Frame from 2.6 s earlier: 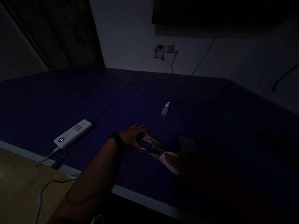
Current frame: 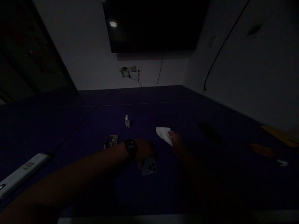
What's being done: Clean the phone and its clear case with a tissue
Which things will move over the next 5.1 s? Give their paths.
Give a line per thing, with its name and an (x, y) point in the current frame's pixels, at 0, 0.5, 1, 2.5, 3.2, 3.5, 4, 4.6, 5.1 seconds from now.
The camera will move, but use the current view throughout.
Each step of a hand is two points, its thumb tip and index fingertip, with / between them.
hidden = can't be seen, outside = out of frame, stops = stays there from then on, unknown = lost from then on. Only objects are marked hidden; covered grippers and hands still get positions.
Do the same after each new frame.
white tissue: (164, 134) (165, 134) (160, 142) (160, 138) (159, 137) (159, 134) (160, 127) (145, 140) (147, 141)
smartphone: (149, 163) (156, 154) (148, 147) (144, 152) stops
left hand: (157, 166)/(156, 160) (155, 169)/(157, 154) (141, 136)/(152, 139) (145, 170)/(139, 141) (145, 171)/(139, 137) unknown
right hand: (166, 132)/(166, 131) (168, 136)/(166, 133) (158, 137)/(156, 139) (163, 134)/(160, 135) (164, 137)/(161, 137) unknown

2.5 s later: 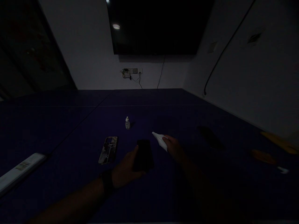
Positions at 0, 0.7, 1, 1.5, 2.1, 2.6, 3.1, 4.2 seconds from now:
white tissue: (160, 141) (159, 140) (159, 137) (160, 130) (145, 143) (147, 144) (146, 146) (149, 143)

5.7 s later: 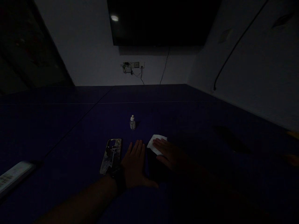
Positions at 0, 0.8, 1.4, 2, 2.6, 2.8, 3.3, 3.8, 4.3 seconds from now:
white tissue: (157, 144) (156, 145) (156, 147) (154, 146) (160, 146) (156, 146) (155, 149) (154, 152) (154, 149)
right hand: (158, 158)/(153, 145) (159, 161)/(153, 147) (158, 161)/(150, 148) (156, 161)/(150, 148) (161, 157)/(155, 146) (158, 163)/(152, 147) (155, 164)/(149, 149) (159, 166)/(150, 153) (158, 166)/(150, 151)

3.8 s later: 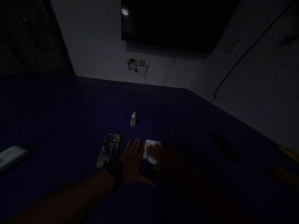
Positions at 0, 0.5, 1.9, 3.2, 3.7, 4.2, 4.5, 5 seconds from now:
white tissue: (152, 151) (152, 148) (160, 145) (161, 150) (163, 154) (161, 157) (161, 152) (162, 154)
right hand: (155, 165)/(148, 151) (154, 165)/(148, 149) (161, 159)/(155, 147) (164, 169)/(157, 153) (165, 169)/(157, 156) (165, 171)/(156, 158) (164, 169)/(156, 156) (166, 167)/(157, 157)

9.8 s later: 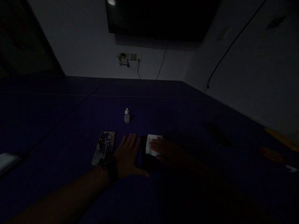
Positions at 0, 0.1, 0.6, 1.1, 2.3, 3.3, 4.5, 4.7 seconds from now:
white tissue: (154, 145) (157, 149) (151, 153) (153, 145) (156, 151) (152, 149) (156, 147) (151, 153)
right hand: (158, 160)/(150, 150) (160, 161)/(151, 152) (157, 166)/(149, 155) (157, 160)/(149, 152) (159, 161)/(151, 155) (157, 162)/(148, 154) (159, 158)/(151, 152) (157, 164)/(149, 156)

